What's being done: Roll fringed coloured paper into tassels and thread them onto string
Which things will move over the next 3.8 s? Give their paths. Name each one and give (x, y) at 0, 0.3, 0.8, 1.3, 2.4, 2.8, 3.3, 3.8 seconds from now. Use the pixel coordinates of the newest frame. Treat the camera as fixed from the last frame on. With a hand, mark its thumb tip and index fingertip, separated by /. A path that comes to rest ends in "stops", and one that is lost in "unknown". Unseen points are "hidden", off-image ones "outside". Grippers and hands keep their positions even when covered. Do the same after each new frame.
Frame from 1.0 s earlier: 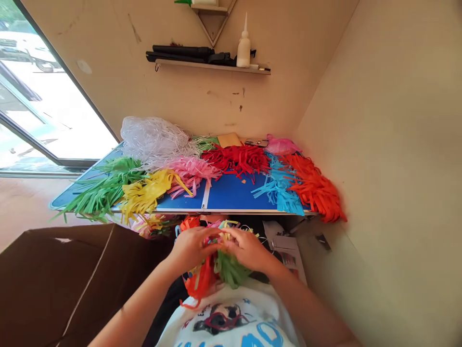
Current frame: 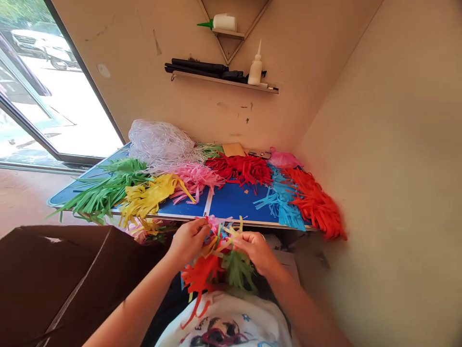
multicoloured paper tassel garland on white string: (219, 262) (198, 244) (225, 240) (216, 277) (135, 268) (160, 270) (181, 273) (203, 277)
left hand: (210, 227)/(205, 241) (219, 259)/(220, 265) (186, 292)/(187, 300) (234, 245)/(236, 236) (180, 232)/(185, 228) (159, 230)/(165, 231) unknown
right hand: (233, 240)/(234, 251) (218, 244)/(219, 258) (246, 225)/(246, 228) (240, 243)/(236, 245) (275, 224)/(274, 213) (259, 253)/(253, 251) unknown

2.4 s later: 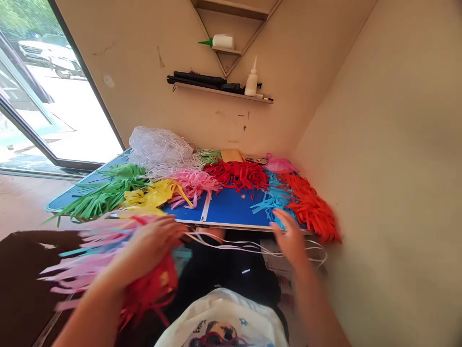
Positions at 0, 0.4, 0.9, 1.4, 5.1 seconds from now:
multicoloured paper tassel garland on white string: (134, 270) (158, 273) (178, 275) (200, 279) (232, 275)
left hand: (178, 234)/(183, 232) (158, 233)/(163, 234) unknown
right hand: (270, 226)/(269, 216) (255, 255)/(249, 255) unknown

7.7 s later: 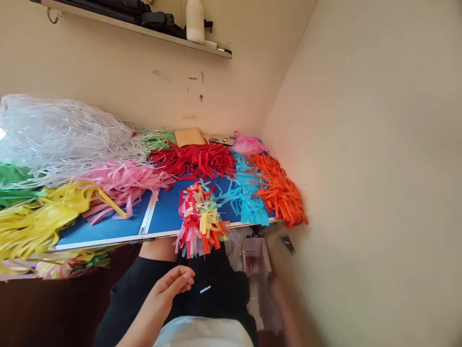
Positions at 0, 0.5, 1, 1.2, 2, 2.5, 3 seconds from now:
flat white printed packaging box: (258, 275) (193, 285) (117, 321) outside outside outside (112, 335)
left hand: (192, 269)/(194, 276) (135, 286)/(143, 271) (38, 346)/(6, 340) outside/(112, 345) (120, 332)/(131, 323) (85, 337)/(95, 338) (92, 345)/(112, 332)

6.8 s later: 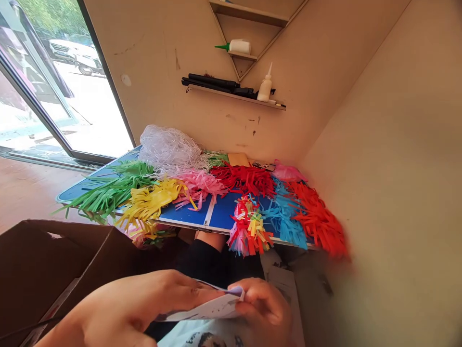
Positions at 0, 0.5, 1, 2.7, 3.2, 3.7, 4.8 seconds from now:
flat white printed packaging box: (202, 306) (199, 324) (210, 300) (235, 288) (212, 263) (211, 241) (204, 196)
right hand: (238, 302)/(242, 308) (226, 315)/(232, 302) (249, 289)/(250, 293) (281, 290)/(275, 296) (263, 298)/(262, 303) (244, 291)/(250, 271) (238, 261)/(265, 244)

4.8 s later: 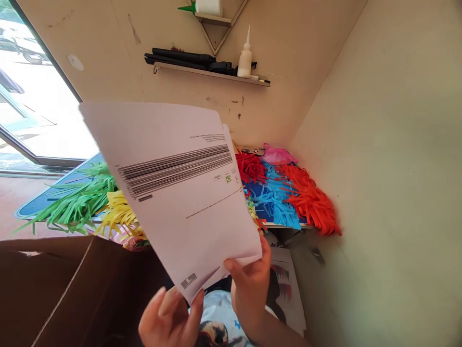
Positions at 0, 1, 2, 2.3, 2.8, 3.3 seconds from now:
flat white printed packaging box: (184, 193) (205, 318) (236, 263) (236, 266) (231, 265) (228, 268)
right hand: (227, 258)/(256, 234) (211, 303)/(213, 279) (274, 232)/(267, 229) (276, 235)/(270, 231) (269, 241)/(263, 242) (261, 247)/(255, 252)

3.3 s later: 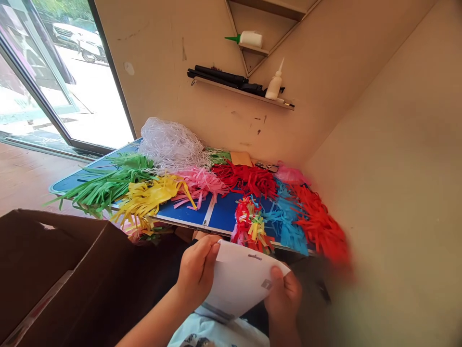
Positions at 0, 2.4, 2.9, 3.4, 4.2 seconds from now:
flat white printed packaging box: (238, 281) hidden hidden hidden (234, 303)
tan paper packet: (240, 159) (258, 149) (249, 228) (243, 256) (237, 279)
right hand: (273, 266)/(264, 270) (265, 142)/(267, 145) (268, 239)/(255, 239) (265, 268)/(256, 259) (263, 267)/(259, 262)

